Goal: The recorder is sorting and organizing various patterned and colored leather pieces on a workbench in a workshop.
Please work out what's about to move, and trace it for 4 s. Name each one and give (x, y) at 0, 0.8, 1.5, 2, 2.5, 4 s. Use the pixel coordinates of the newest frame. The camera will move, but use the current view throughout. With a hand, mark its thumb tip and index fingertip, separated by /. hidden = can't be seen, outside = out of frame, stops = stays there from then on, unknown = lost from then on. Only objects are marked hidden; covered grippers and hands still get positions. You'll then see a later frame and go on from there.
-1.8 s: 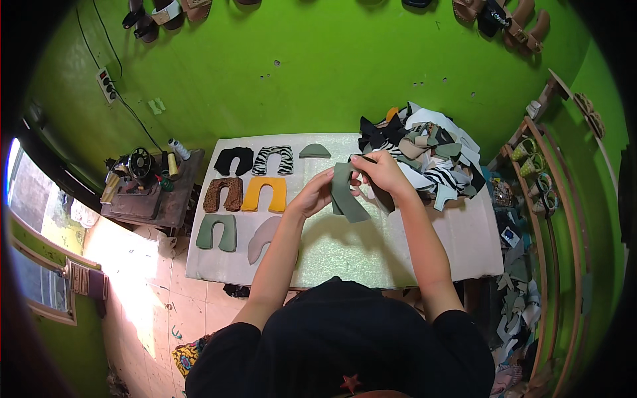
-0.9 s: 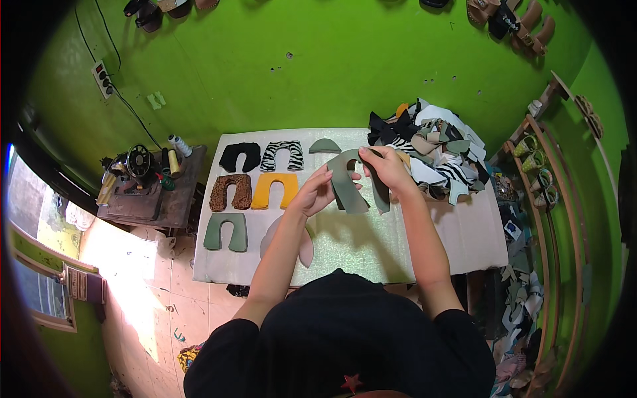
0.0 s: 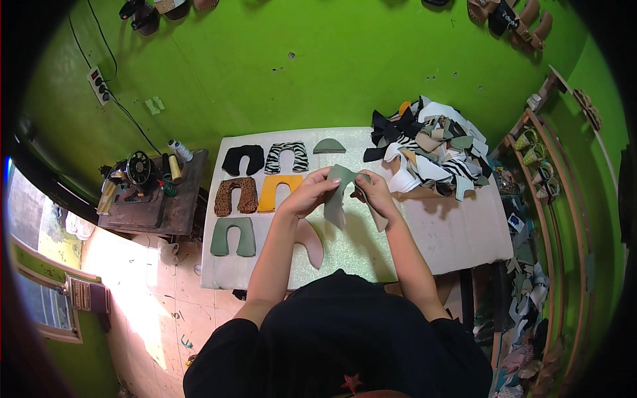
green U-shaped leather pieces: (340, 177) (335, 166) (334, 168) (337, 176) (325, 191) (254, 227)
left hand: (337, 180)/(342, 179) (314, 163)/(323, 160) (314, 182)/(304, 178) (336, 190)/(338, 182) (324, 196)/(328, 202) (243, 246)/(250, 239)
right hand: (357, 175)/(353, 182) (357, 171)/(351, 172) (359, 168)/(359, 164) (347, 169)/(347, 166) (335, 187)/(332, 177) (271, 220)/(277, 226)

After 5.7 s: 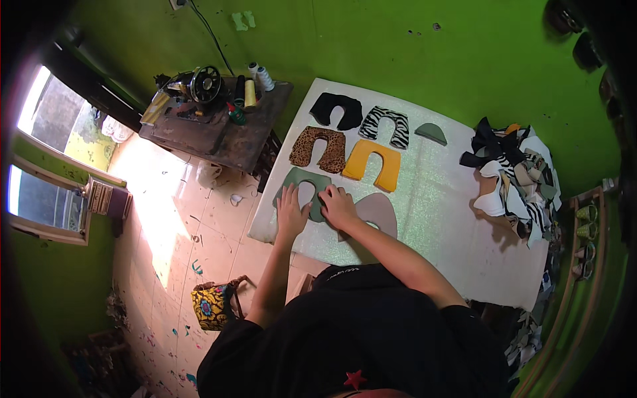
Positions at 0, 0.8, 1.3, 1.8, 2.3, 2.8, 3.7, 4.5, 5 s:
green U-shaped leather pieces: hidden hidden hidden (516, 171) (525, 163) (541, 160) (551, 154) (536, 145) (538, 181)
left hand: (310, 204)/(298, 187) (393, 205)/(384, 183) (486, 202)/(489, 190) (510, 167)/(509, 158) (521, 161)/(521, 157) (540, 160)/(544, 157) (553, 151)/(564, 148) (533, 135)/(540, 130) (545, 170)/(550, 160)
right hand: (326, 208)/(325, 196) (457, 217)/(457, 213) (526, 208)/(529, 205) (522, 176)/(525, 170) (524, 165)/(528, 160) (546, 158)/(542, 156) (559, 163)/(556, 161) (542, 174)/(544, 170) (544, 183)/(540, 175)

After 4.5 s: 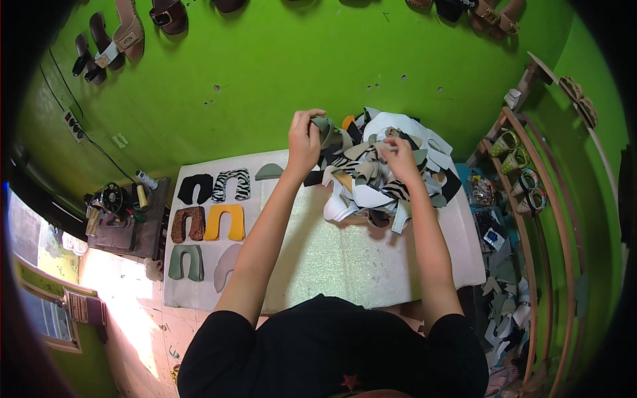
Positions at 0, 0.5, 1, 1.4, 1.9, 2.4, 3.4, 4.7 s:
green U-shaped leather pieces: (324, 129) (336, 164) (333, 174) (308, 205) (269, 236) (250, 242) (251, 238) (249, 229)
left hand: (313, 123)/(321, 113) (335, 148)/(338, 134) (329, 173)/(317, 159) (312, 207)/(308, 197) (277, 224)/(272, 223) (262, 232)/(265, 229) (250, 226)/(260, 226) (219, 242)/(251, 228)
right hand: (384, 148)/(390, 141) (345, 162)/(341, 156) (340, 167)/(344, 159) (314, 197)/(315, 175) (281, 230)/(283, 211) (272, 229)/(274, 221) (263, 231)/(269, 225) (268, 222)/(270, 216)

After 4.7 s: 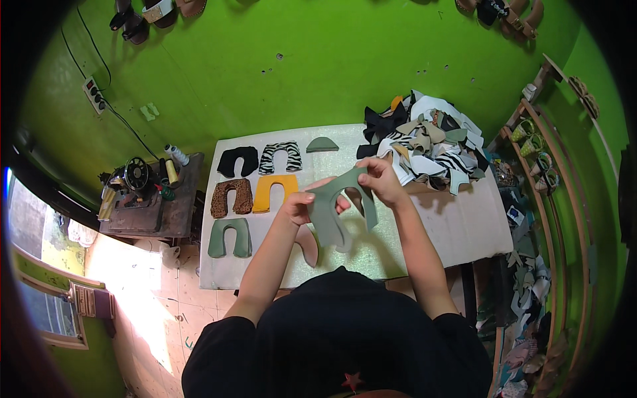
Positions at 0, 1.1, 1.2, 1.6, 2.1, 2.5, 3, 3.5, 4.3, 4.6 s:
green U-shaped leather pieces: (339, 184) (352, 165) (350, 165) (345, 174) (342, 173) (345, 173) (344, 178) (339, 184) (265, 210) (241, 222)
left hand: (312, 195)/(341, 184) (325, 212)/(329, 204) (325, 207)/(336, 197) (333, 201)/(341, 185) (328, 193)/(338, 185) (332, 214)/(334, 197) (342, 191)/(349, 180) (334, 192)/(342, 196) (256, 236)/(269, 235) (232, 241)/(232, 239)
right hand: (358, 177)/(356, 173) (366, 160)/(367, 157) (368, 159)/(369, 156) (365, 164)/(365, 161) (365, 164)/(366, 163) (366, 162)/(367, 160) (353, 170)/(354, 164) (349, 177)/(347, 169) (273, 205)/(275, 202) (252, 225)/(253, 219)

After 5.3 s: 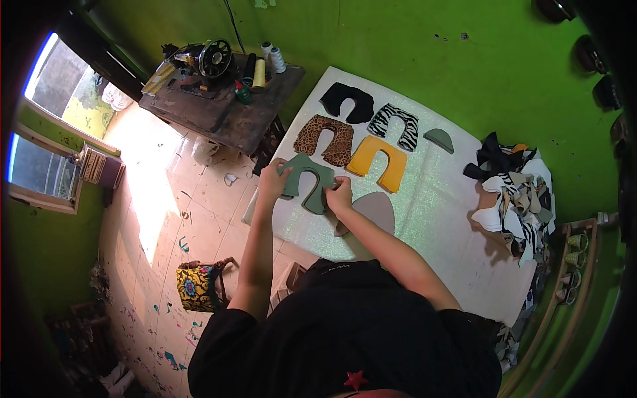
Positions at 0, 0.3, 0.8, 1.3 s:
left hand: (290, 169)/(285, 165) (287, 168)/(282, 166) (288, 182)/(283, 176) (294, 189)/(291, 166)
right hand: (324, 187)/(337, 179) (321, 192)/(334, 183) (327, 198)/(335, 190) (318, 203)/(314, 191)

